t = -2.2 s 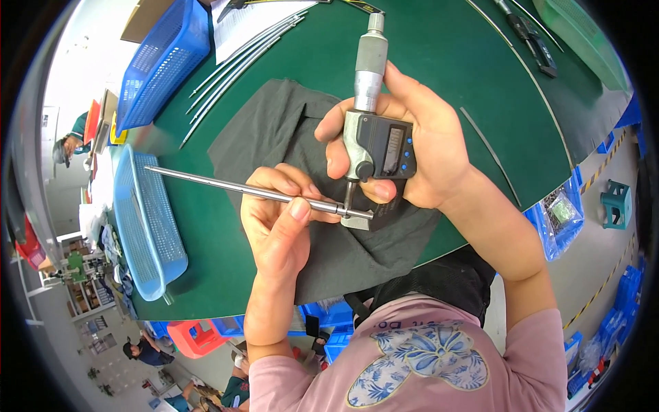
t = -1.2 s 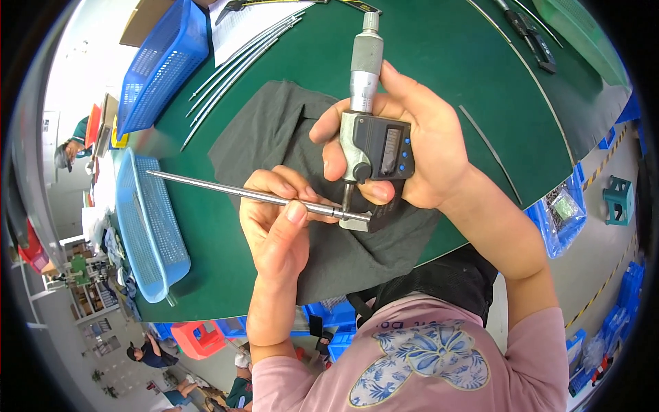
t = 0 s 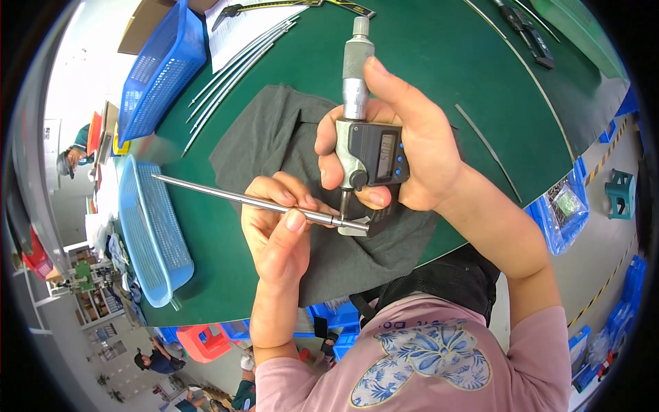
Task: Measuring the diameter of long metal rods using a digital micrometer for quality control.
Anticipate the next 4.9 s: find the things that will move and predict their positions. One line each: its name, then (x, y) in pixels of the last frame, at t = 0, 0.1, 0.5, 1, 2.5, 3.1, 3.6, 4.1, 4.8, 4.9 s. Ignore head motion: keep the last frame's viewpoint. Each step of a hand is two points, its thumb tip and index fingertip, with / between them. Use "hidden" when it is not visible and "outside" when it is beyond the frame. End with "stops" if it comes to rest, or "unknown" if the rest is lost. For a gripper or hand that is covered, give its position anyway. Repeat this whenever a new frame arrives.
grey digital micrometer: (361, 140) (360, 140) (360, 136) (480, 70) (494, 75) stops
long steel rod: (263, 204) (262, 203) (266, 200) (329, 250) (391, 238) (398, 243) (401, 242) (404, 243) stops
thin flat metal file: (491, 150) (491, 150) (491, 150) (491, 150) (499, 165) (470, 233) (460, 227) (457, 227) (460, 224) (460, 236)
left hand: (295, 217)/(286, 196) (295, 216)/(285, 196) (293, 213)/(284, 194) (359, 259)/(355, 243) (437, 231)/(443, 228) (445, 233)/(452, 223) stops
right hand: (372, 60)/(329, 146) (370, 61)/(329, 148) (378, 58)/(315, 134) (452, 36)/(460, 47) (500, 162)/(510, 164) (469, 258)/(471, 253) (450, 248)/(456, 246) (445, 249)/(454, 246) (446, 248)/(455, 246) (447, 255)/(455, 253)

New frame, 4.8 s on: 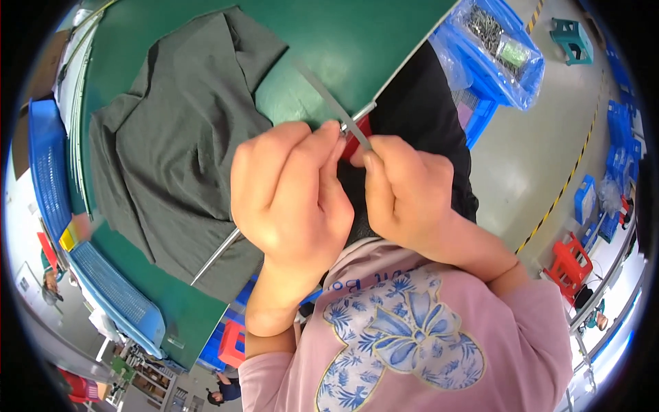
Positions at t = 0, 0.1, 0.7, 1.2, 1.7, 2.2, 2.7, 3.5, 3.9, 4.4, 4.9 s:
grey digital micrometer: outside outside outside outside outside outside outside outside outside outside (96, 97)
long steel rod: (282, 191) (283, 195) (284, 191) (280, 195) (277, 205) (196, 227) (168, 225) (129, 215) (115, 211) (106, 214) (111, 222)
thin flat metal file: (350, 124) (360, 140) (347, 126) (429, 140) outside (370, 3) stops
dark grey cloth: (185, 146) (185, 146) (185, 146) (185, 146) (185, 146) (168, 195) (160, 198) stops
left hand: (335, 146)/(333, 136) (334, 147)/(331, 136) (333, 146)/(331, 136) (325, 145)/(323, 139) (323, 161)/(320, 149) (208, 159)/(200, 159) (198, 148)/(184, 148) (146, 184)/(155, 160) (126, 190)/(139, 170) (114, 196)/(131, 172) (108, 216)/(128, 195)
right hand: (360, 161)/(370, 154) (366, 169)/(376, 163) (361, 162)/(374, 161) (425, 168)/(425, 155) (342, 28)/outside (237, 125)/(206, 115) (240, 91)/(201, 71) (240, 57)/(251, 50) outside outside (78, 33)/(79, 129)

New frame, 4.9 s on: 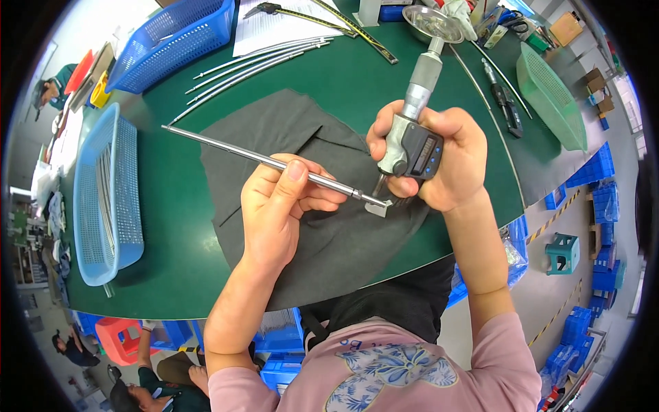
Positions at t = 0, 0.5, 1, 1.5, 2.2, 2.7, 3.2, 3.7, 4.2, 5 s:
grey digital micrometer: (410, 136) (414, 142) (412, 151) (412, 152) (407, 150) (407, 150) (405, 152) (407, 150) (406, 151) (420, 134)
long steel rod: (278, 165) (291, 168) (295, 170) (297, 171) (295, 173) (295, 174) (297, 174) (296, 175) (295, 178) (263, 128)
left hand: (293, 162)/(315, 171) (304, 166)/(320, 176) (317, 171)/(327, 182) (319, 173)/(329, 183) (313, 175)/(323, 185) (308, 174)/(318, 184) (310, 172)/(321, 185) (307, 176)/(316, 187) (305, 177)/(316, 186) (293, 129)/(300, 134)
right hand: (440, 105)/(382, 124) (445, 88)/(385, 133) (443, 97)/(381, 141) (449, 95)/(380, 142) (438, 97)/(374, 146) (430, 98)/(371, 145) (432, 100)/(367, 143) (424, 102)/(370, 146) (428, 102)/(370, 144) (455, 102)/(396, 112)

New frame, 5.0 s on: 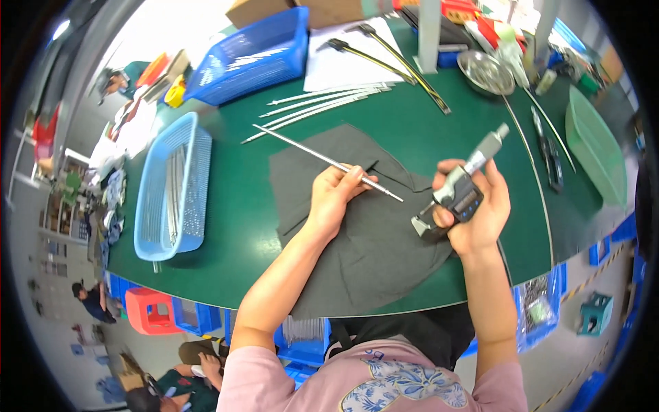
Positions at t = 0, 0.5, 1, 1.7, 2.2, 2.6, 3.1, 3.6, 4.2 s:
grey digital micrometer: (460, 187) (454, 193) (462, 190) (448, 186) (427, 198) (427, 208) (442, 200) (442, 203) (440, 206)
long steel rod: (329, 162) (238, 49) hidden hidden hidden hidden hidden hidden hidden
long steel rod: (304, 114) (304, 114) (304, 114) (310, 114) (313, 166) (326, 197) (351, 211) (354, 211) (361, 213)
left hand: (356, 167)/(362, 172) (245, 43)/(249, 44) (255, 52)/(248, 60) (284, 126)/(282, 122) (280, 138)/(307, 156) (341, 196)/(347, 189) (364, 224)/(365, 216) (368, 227)/(369, 218) (368, 228)/(369, 218)
right hand: (496, 160)/(443, 165) (483, 170)/(441, 175) (493, 174)/(448, 173) (468, 170)/(432, 167) (402, 212)/(404, 192) (404, 219)/(407, 204) (464, 161)/(421, 186) (467, 163)/(421, 188) (468, 159)/(418, 192)

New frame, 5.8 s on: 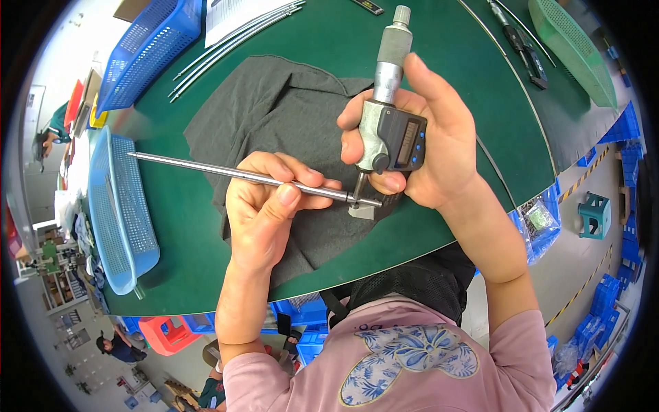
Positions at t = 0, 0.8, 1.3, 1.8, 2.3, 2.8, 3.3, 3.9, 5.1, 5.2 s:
grey digital micrometer: (389, 129) (382, 129) (382, 129) (383, 128) (379, 128) (379, 129) (377, 131) (374, 132) (378, 122) (383, 121)
left hand: (291, 188)/(288, 175) (289, 190)/(284, 179) (285, 193)/(283, 180) (286, 192)/(283, 179) (282, 192)/(278, 177) (280, 193)/(277, 177) (275, 195)/(272, 182) (275, 197)/(270, 182) (271, 191)/(272, 169) (270, 193)/(275, 168)
right hand: (415, 56)/(346, 119) (410, 57)/(346, 123) (406, 61)/(340, 118) (405, 58)/(345, 120) (404, 59)/(339, 120) (402, 62)/(343, 120) (401, 64)/(341, 122) (401, 62)/(335, 121) (402, 57)/(338, 113) (409, 57)/(346, 108)

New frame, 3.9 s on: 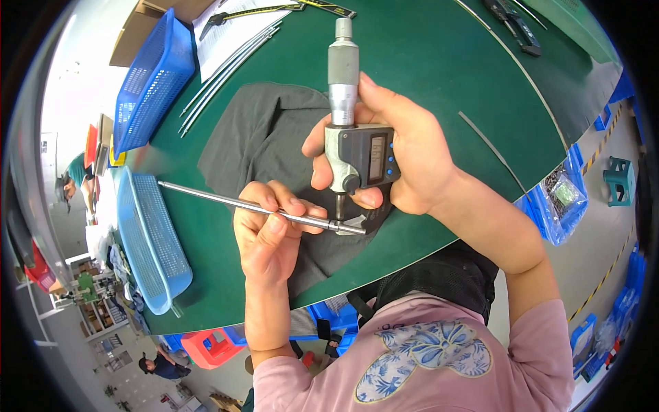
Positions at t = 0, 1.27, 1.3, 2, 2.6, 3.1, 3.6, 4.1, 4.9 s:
grey digital micrometer: (352, 145) (355, 135) (360, 133) (393, 81) (372, 119) (381, 119) (366, 139) (366, 140) (357, 149)
long steel rod: (264, 209) (254, 203) (252, 203) (297, 267) (243, 159) (263, 197) (263, 207) (261, 206) (265, 211)
left hand: (275, 217)/(270, 205) (271, 213)/(269, 194) (269, 215)/(272, 192) (277, 293)/(307, 231) (279, 122)/(294, 111) (278, 192)/(298, 183) (293, 207)/(308, 198) (298, 206)/(310, 197) (297, 212)/(309, 204)
right hand: (366, 70)/(314, 142) (366, 64)/(316, 134) (373, 62)/(323, 128) (389, 47)/(363, 32) (358, 82)/(344, 76) (394, 48)/(341, 110) (374, 64)/(326, 141) (375, 67)/(324, 142) (361, 70)/(325, 155)

